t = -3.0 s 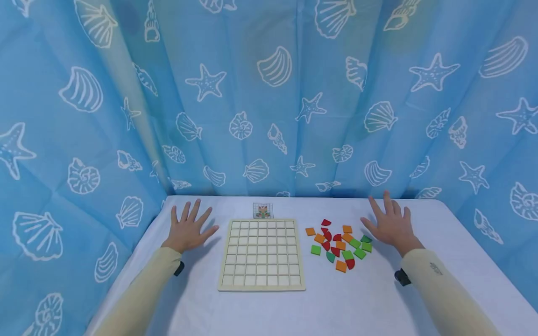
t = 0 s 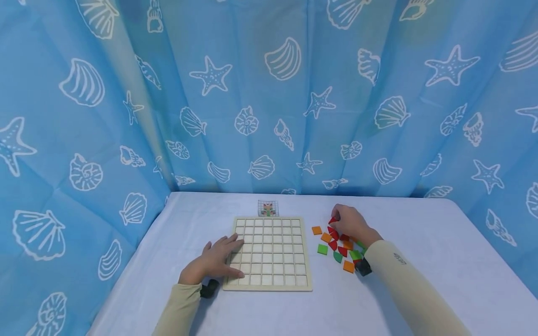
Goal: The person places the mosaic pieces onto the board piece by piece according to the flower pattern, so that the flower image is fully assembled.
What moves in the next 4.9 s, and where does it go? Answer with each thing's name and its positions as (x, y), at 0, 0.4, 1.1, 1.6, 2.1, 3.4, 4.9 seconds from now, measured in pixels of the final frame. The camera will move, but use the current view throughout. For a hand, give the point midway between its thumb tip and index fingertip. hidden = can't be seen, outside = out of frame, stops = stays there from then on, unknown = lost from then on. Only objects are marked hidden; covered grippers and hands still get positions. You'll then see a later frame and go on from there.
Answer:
red quarter-circle mosaic piece: (333, 220) (324, 215) (309, 215) (298, 219) (283, 222) (281, 222) (277, 231)
right hand: (333, 221) (324, 215) (307, 214) (299, 215) (289, 217) (284, 217) (282, 227)

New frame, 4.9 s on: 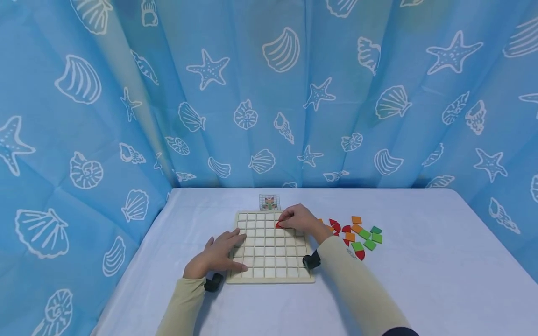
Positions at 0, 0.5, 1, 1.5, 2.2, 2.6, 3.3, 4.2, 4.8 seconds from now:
right hand: (283, 221) (284, 221) (284, 218) (294, 206) (319, 204) (325, 206) (331, 213) stops

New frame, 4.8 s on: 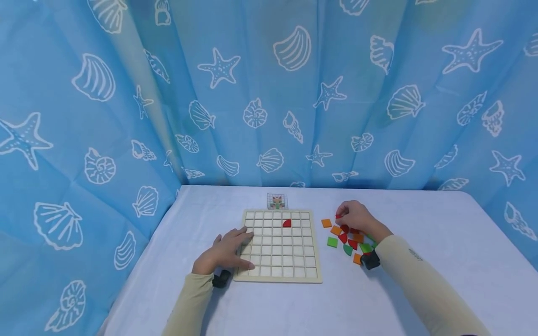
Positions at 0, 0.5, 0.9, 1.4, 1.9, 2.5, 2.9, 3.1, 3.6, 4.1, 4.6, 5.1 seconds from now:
red triangle mosaic piece: (338, 217) (328, 206) (312, 202) (299, 206) (283, 216) (277, 221) stops
right hand: (337, 217) (329, 205) (315, 201) (302, 204) (287, 213) (280, 218) (280, 219) (281, 220) (280, 220) (282, 218) (286, 222) (279, 219)

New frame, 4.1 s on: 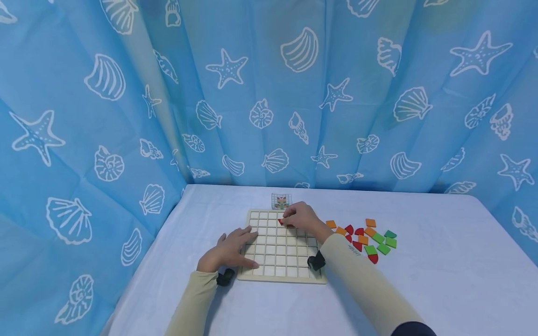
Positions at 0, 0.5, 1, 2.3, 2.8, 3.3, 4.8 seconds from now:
right hand: (287, 218) (291, 222) (283, 219) (324, 206) (344, 215) (356, 227) (357, 226)

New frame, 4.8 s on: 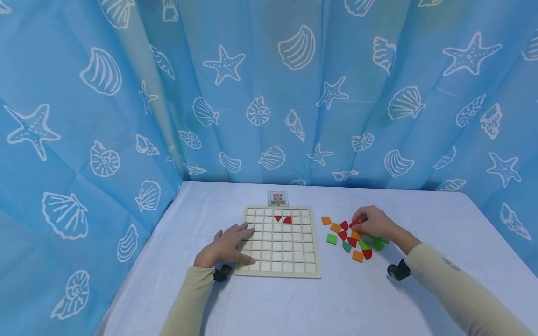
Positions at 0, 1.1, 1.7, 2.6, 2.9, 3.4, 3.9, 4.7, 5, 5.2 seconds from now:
red quarter-circle mosaic piece: (355, 223) (325, 211) (312, 214) (302, 205) (292, 208) (283, 208) (274, 211) (268, 217) stops
right hand: (352, 223) (325, 206) (313, 208) (301, 205) (295, 206) (283, 207) (275, 207) (271, 215) stops

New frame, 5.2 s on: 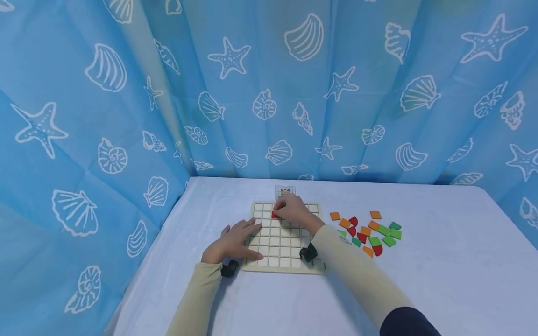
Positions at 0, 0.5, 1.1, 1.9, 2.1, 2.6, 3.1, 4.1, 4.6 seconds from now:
right hand: (278, 210) (287, 210) (286, 210) (314, 202) (326, 203) (357, 201) (371, 205) (371, 212) (372, 212)

